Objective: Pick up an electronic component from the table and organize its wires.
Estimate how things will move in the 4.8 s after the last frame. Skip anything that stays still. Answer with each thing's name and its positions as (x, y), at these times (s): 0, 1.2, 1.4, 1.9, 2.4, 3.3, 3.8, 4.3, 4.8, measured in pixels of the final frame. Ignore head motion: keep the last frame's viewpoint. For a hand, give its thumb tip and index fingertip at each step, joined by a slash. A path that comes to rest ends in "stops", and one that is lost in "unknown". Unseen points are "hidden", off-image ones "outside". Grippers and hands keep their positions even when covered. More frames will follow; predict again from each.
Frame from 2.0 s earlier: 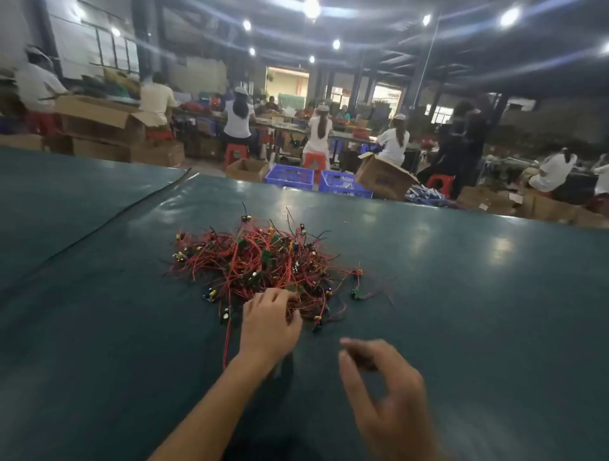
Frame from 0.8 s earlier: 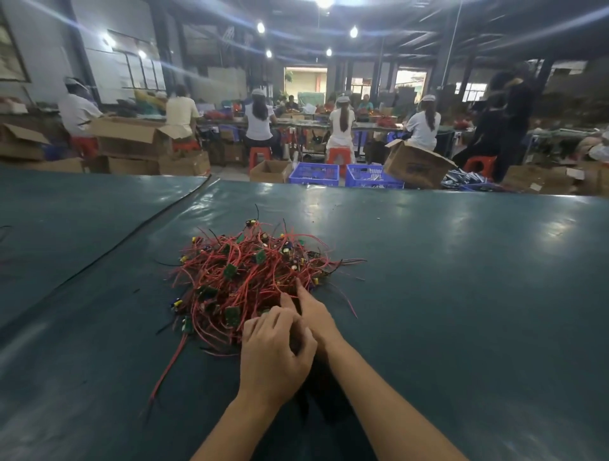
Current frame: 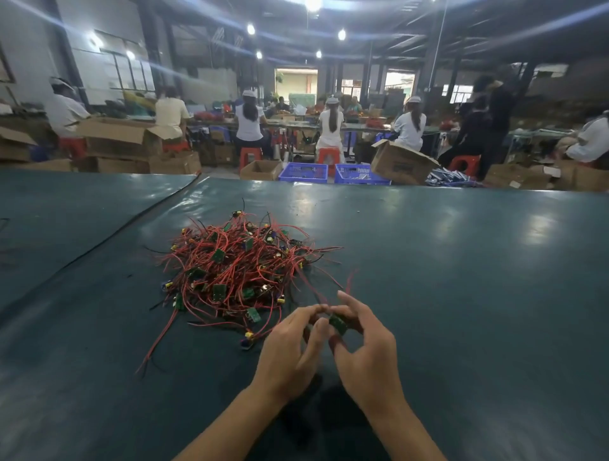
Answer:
small circuit board with red and black wires: (337, 323) (325, 333) (330, 335) (338, 335) (336, 329) (319, 332) (319, 342) (313, 341) (307, 324)
left hand: (326, 316)/(332, 313) (324, 317)/(329, 329) (329, 325)/(333, 334) (336, 333)/(340, 335) (337, 325)/(338, 333) (322, 317)/(333, 343) (328, 325)/(328, 355) (322, 322)/(315, 353) (311, 312)/(309, 331)
right hand: (325, 332)/(334, 294) (327, 322)/(320, 325) (337, 320)/(331, 328) (339, 323)/(331, 333) (360, 309)/(357, 311) (367, 313)/(362, 304) (384, 309)/(376, 304) (392, 306)/(371, 306) (392, 309)/(375, 314)

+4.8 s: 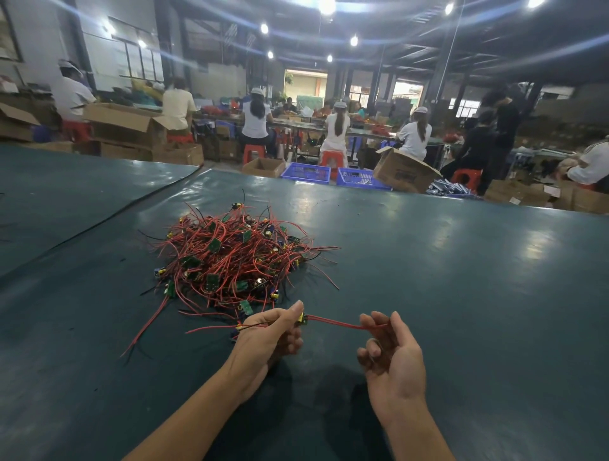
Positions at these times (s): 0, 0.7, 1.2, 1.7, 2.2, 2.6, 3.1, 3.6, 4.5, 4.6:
small circuit board with red and black wires: (300, 319) (283, 298) (316, 341) (328, 322) (327, 331) (329, 334) (327, 332) (316, 325) (403, 325) (393, 336)
left hand: (305, 307)/(301, 327) (286, 289)/(304, 303) (330, 320)/(339, 357) (325, 318)/(332, 333) (327, 327)/(334, 339) (328, 324)/(327, 347) (324, 322)/(318, 348) (321, 315)/(316, 339) (263, 305)/(253, 293) (261, 306)/(250, 293)
right hand: (387, 311)/(370, 315) (383, 306)/(346, 310) (315, 328)/(308, 340) (339, 317)/(329, 325) (329, 321)/(318, 322) (328, 321)/(318, 327) (373, 307)/(363, 307) (386, 306)/(375, 309) (397, 323)/(412, 306) (383, 329)/(406, 305)

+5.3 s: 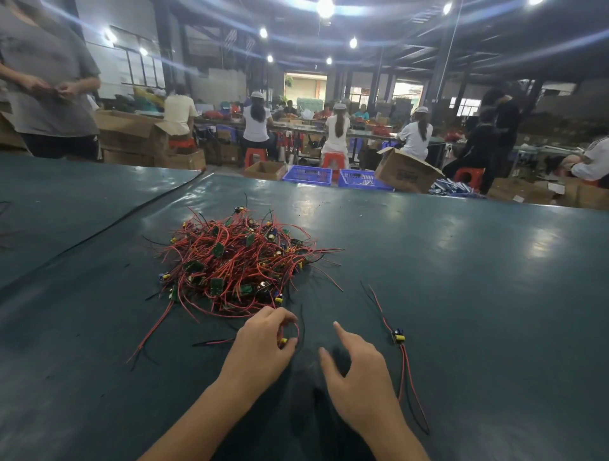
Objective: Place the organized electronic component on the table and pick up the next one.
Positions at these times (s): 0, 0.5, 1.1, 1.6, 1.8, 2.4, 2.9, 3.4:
small circuit board with red and black wires: (283, 339) (280, 327) (331, 330) (327, 332) (322, 337) (318, 335) (305, 320) (314, 329)
left hand: (297, 336)/(298, 317) (292, 322)/(298, 307) (322, 329)/(313, 331) (325, 316)/(330, 304) (301, 303)/(310, 323) (333, 321)/(329, 342) (315, 304)/(318, 325) (339, 329)/(333, 338)
right hand: (319, 344)/(334, 311) (350, 334)/(372, 310) (336, 324)/(325, 327) (333, 321)/(321, 329) (340, 320)/(323, 328) (341, 317)/(328, 324) (387, 306)/(372, 309) (334, 317)/(322, 325)

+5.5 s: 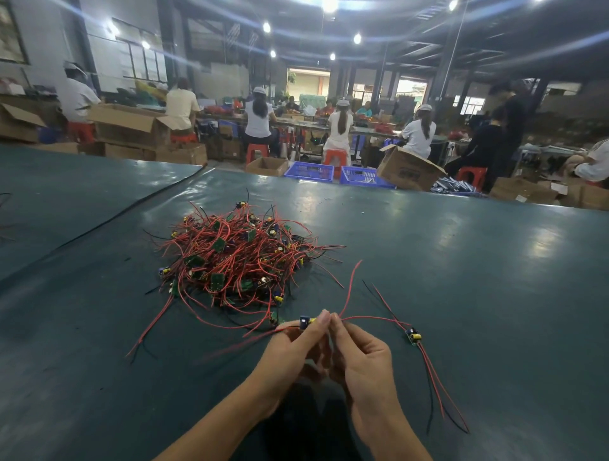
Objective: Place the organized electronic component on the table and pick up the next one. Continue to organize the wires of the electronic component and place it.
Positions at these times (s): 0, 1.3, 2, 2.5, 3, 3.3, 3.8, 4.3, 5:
small circuit board with red and black wires: (307, 323) (315, 331) (309, 313) (352, 315) (410, 321) (395, 337) stops
small circuit board with red and black wires: (274, 317) (274, 317) (274, 317) (274, 317) (280, 321) (279, 316) (328, 321) (336, 317) (337, 323)
left hand: (332, 316)/(336, 345) (334, 320)/(338, 351) (326, 313)/(327, 323) (332, 342)/(336, 305) (292, 321)/(284, 298) (290, 318)/(287, 300) (325, 325)/(328, 314) (331, 329)/(316, 342) (328, 314)/(320, 316)
right hand: (327, 321)/(313, 323) (326, 315)/(316, 324) (339, 311)/(327, 319) (341, 315)/(344, 307) (405, 318)/(412, 302) (380, 325)/(397, 302) (331, 316)/(318, 322) (343, 318)/(346, 308) (357, 315)/(372, 309)

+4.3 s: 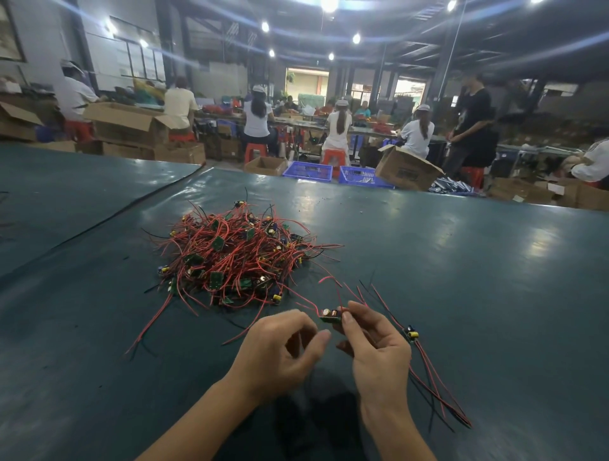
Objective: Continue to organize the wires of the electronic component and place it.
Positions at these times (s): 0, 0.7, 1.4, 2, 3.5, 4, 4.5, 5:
small circuit board with red and black wires: (333, 316) (335, 322) (335, 337) (333, 354) (303, 304) (283, 294) (323, 340) (340, 352)
left hand: (329, 327)/(313, 340) (325, 313)/(318, 315) (340, 327)/(332, 352) (339, 341)/(332, 363) (315, 304)/(320, 316) (284, 280)/(293, 312) (334, 317)/(330, 362) (352, 338)/(344, 380)
right hand: (341, 316)/(343, 306) (355, 314)/(369, 308) (336, 316)/(331, 322) (379, 306)/(374, 313) (378, 301)/(382, 315) (387, 297)/(344, 305) (326, 316)/(316, 326) (391, 306)/(381, 309)

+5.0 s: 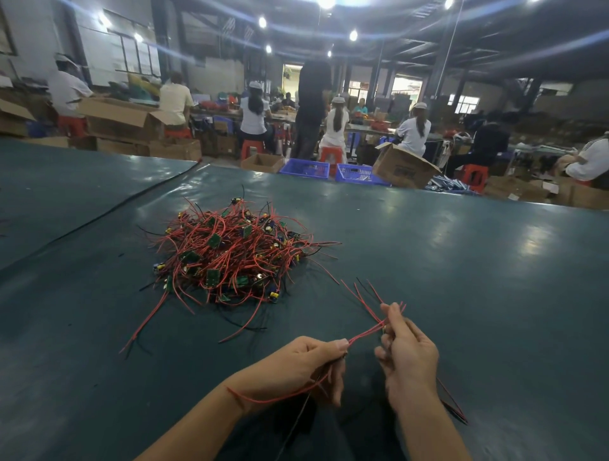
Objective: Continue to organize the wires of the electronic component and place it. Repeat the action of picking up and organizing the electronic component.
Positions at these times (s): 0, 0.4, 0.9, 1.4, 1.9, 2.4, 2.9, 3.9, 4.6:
small circuit board with red and black wires: (338, 350) (328, 337) (329, 331) (335, 318) (362, 333) (404, 334) stops
small circuit board with red and black wires: hidden hidden hidden hidden hidden hidden (216, 277) (262, 283) (328, 319)
left hand: (350, 335)/(342, 377) (336, 323)/(339, 366) (336, 317)/(347, 357) (315, 301)/(340, 334) (273, 313)/(269, 297) (285, 323)/(294, 320) (237, 298)/(230, 277) (294, 301)/(300, 285) (332, 337)/(321, 352)
right hand: (389, 304)/(378, 307) (327, 314)/(319, 328) (375, 301)/(364, 312) (328, 320)/(329, 306) (343, 324)/(348, 295) (355, 329)/(370, 307) (344, 334)/(357, 309) (337, 324)/(343, 306) (342, 317)/(336, 319)

